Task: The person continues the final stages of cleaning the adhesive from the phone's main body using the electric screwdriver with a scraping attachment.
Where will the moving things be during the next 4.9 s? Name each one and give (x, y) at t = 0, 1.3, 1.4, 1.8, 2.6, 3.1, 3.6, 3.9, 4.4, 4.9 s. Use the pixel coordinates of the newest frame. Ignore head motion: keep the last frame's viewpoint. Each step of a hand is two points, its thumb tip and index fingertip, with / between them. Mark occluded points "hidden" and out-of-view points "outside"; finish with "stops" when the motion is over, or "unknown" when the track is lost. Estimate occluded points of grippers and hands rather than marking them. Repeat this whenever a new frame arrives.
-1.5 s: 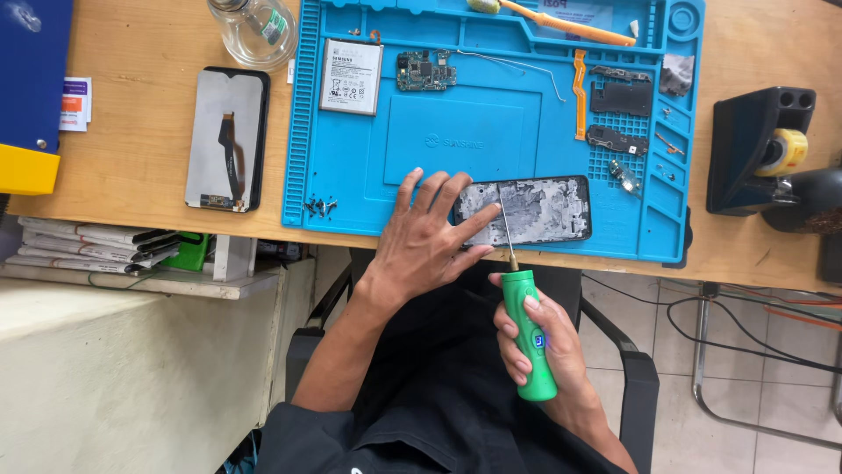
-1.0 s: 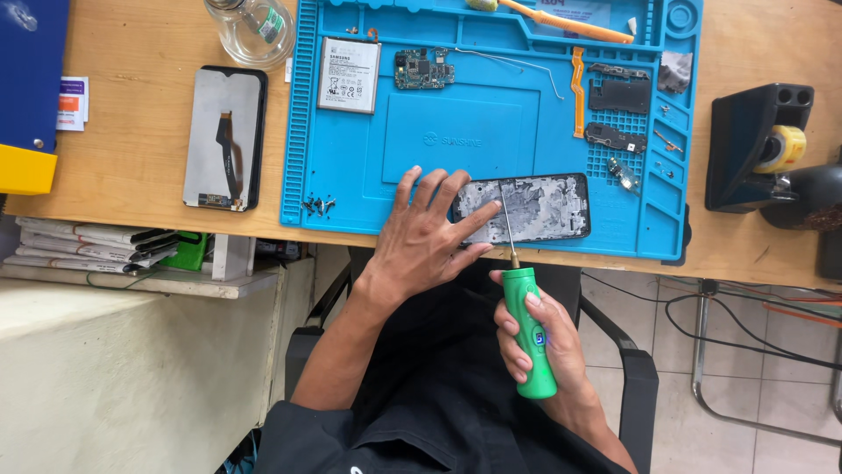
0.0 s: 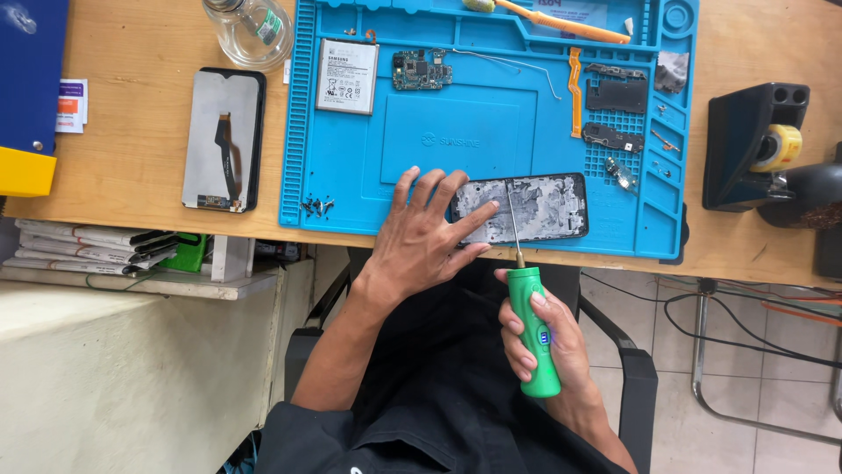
left hand: (488, 244)/(493, 204) (489, 243)/(493, 203) (488, 243)/(493, 203) (488, 243)/(493, 203) (488, 242)/(493, 202) (489, 242)/(493, 202) (490, 242)/(492, 202) (490, 241)/(493, 203) (487, 246)/(480, 180) (467, 234)/(472, 221)
right hand: (530, 295)/(497, 273) (537, 295)/(504, 273) (537, 296)/(504, 274) (538, 297)/(504, 274) (541, 296)/(509, 274) (535, 297)/(506, 271) (530, 299)/(508, 273) (534, 302)/(509, 273) (531, 319)/(510, 274) (517, 343)/(496, 301)

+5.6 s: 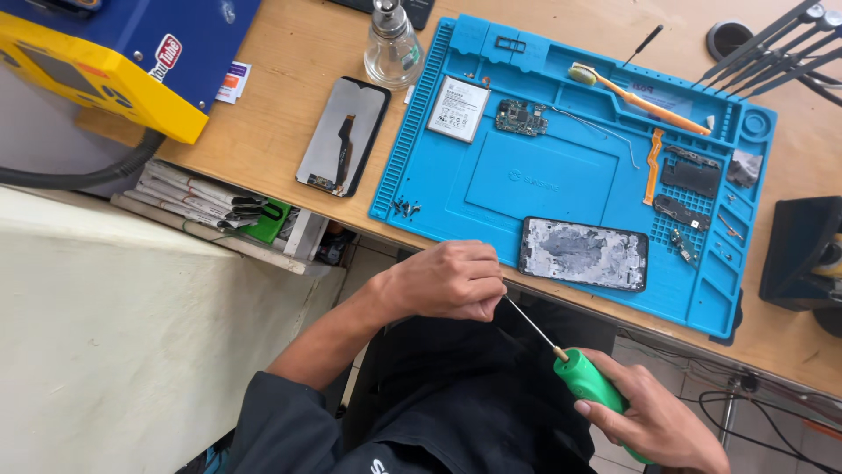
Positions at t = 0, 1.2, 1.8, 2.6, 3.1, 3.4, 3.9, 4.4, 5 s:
green electric screwdriver with scraping tip: (592, 391) (619, 402) (629, 397) (594, 381) (602, 376) (598, 371) stops
phone body with grey adhesive residue: (583, 254) (583, 254) (583, 254) (598, 255) stops
left hand: (496, 282)/(481, 293) (411, 223)/(408, 227) (403, 211)/(403, 203) (580, 282)/(588, 261) (576, 280)/(593, 248) (576, 280)/(598, 245) (576, 280)/(602, 246) stops
right hand: (575, 401)/(558, 362) (600, 403)/(585, 366) (630, 374)/(594, 346) (596, 353)/(563, 328) (606, 347)/(572, 322) (602, 342)/(570, 319) stops

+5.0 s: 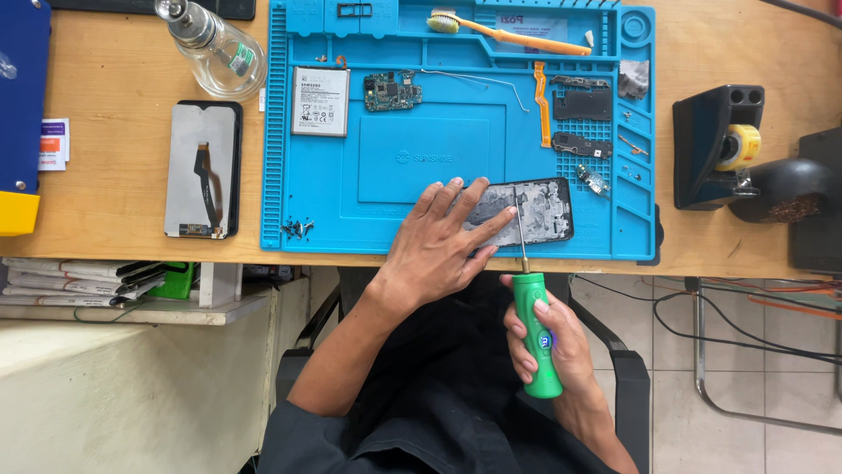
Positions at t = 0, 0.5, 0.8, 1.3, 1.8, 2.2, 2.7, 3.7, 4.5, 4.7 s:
green electric screwdriver with scraping tip: (535, 329) (545, 336) (544, 336) (543, 341) (552, 335) stops
left hand: (494, 249)/(514, 208) (496, 248)/(517, 210) (496, 249)/(517, 211) (496, 246)/(517, 212) (496, 246)/(517, 212) (510, 248)/(518, 215) stops
right hand: (535, 303)/(504, 278) (543, 310)/(511, 286) (540, 311)/(508, 288) (539, 314)/(509, 291) (549, 307)/(521, 284) (541, 311)/(511, 288) stops

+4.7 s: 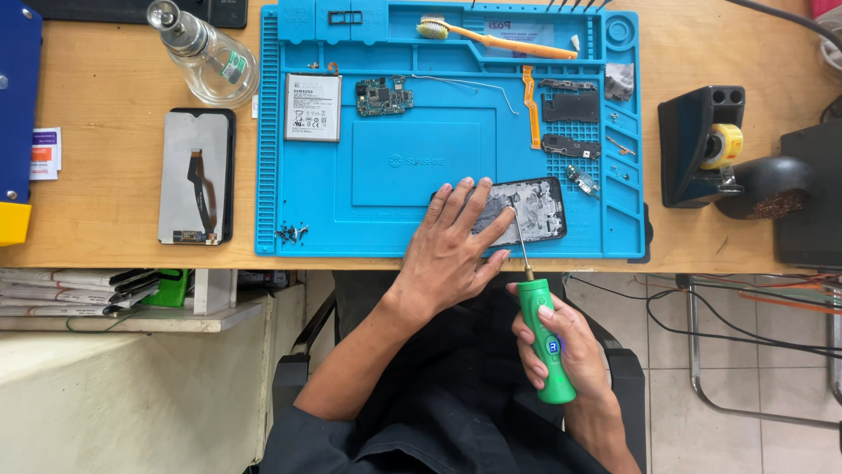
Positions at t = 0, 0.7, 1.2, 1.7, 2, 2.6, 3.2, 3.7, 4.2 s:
green electric screwdriver with scraping tip: (543, 336) (539, 332) (542, 333) (541, 332) (548, 345) (537, 363) (567, 358) (571, 337) (562, 371)
left hand: (508, 252)/(513, 212) (509, 253)/(513, 211) (510, 254)/(514, 210) (511, 253)/(514, 208) (500, 240)/(494, 197) (430, 261)/(429, 259) (298, 234)/(299, 235) (283, 222)/(284, 207) (476, 263)/(478, 256)
right hand: (538, 308)/(508, 288) (535, 306)/(507, 284) (536, 305)/(509, 284) (537, 305)/(509, 284) (544, 327)/(509, 294) (520, 364)/(489, 328) (552, 352)/(523, 320) (567, 312)/(531, 291) (552, 374)/(513, 337)

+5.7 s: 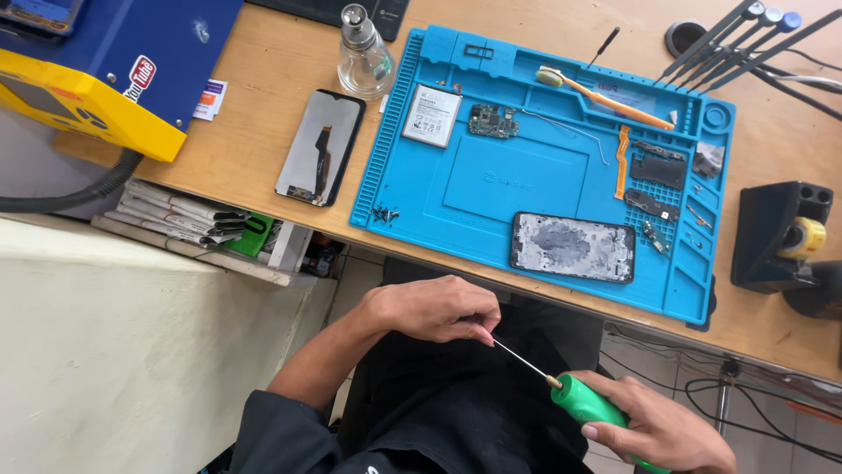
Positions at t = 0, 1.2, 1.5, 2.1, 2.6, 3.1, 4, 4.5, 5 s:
green electric screwdriver with scraping tip: (599, 415) (635, 423) (634, 379) (617, 379) (612, 375) (605, 375) (600, 371) stops
left hand: (490, 344)/(479, 331) (404, 270)/(405, 277) (436, 239)/(431, 243) (601, 301)/(608, 258) (617, 344)/(611, 261) (608, 346)/(609, 260) (604, 345)/(609, 260) (600, 328)/(604, 263) (584, 278)/(600, 252)
right hand: (582, 426)/(560, 381) (619, 433)/(600, 383) (637, 358)/(599, 328) (617, 350)/(586, 328) (614, 346)/(585, 325) (610, 348)/(578, 322) (605, 344)/(575, 320) (607, 344)/(577, 326) (602, 345)/(574, 314)

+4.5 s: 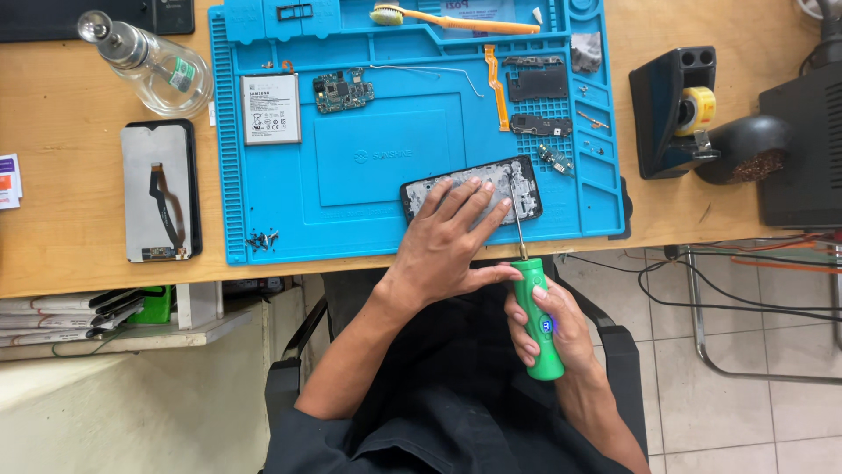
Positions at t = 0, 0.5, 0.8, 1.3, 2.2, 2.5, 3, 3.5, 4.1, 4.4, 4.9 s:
green electric screwdriver with scraping tip: (537, 313) (532, 315) (537, 318) (532, 316) (515, 316) (511, 316) (516, 312) (522, 320) (526, 315) (514, 313) (529, 312)
left hand: (522, 276)/(507, 206) (494, 227)/(500, 196) (486, 230)/(498, 201) stops
right hand: (535, 287)/(505, 277) (529, 291)/(499, 265) (531, 292)/(502, 268) (527, 292)/(498, 267) (506, 293)/(490, 270) (503, 292)/(489, 270) (514, 286)/(496, 263) (516, 289)/(492, 272) (522, 286)/(495, 267) (507, 286)/(490, 268) (520, 283)/(495, 265)

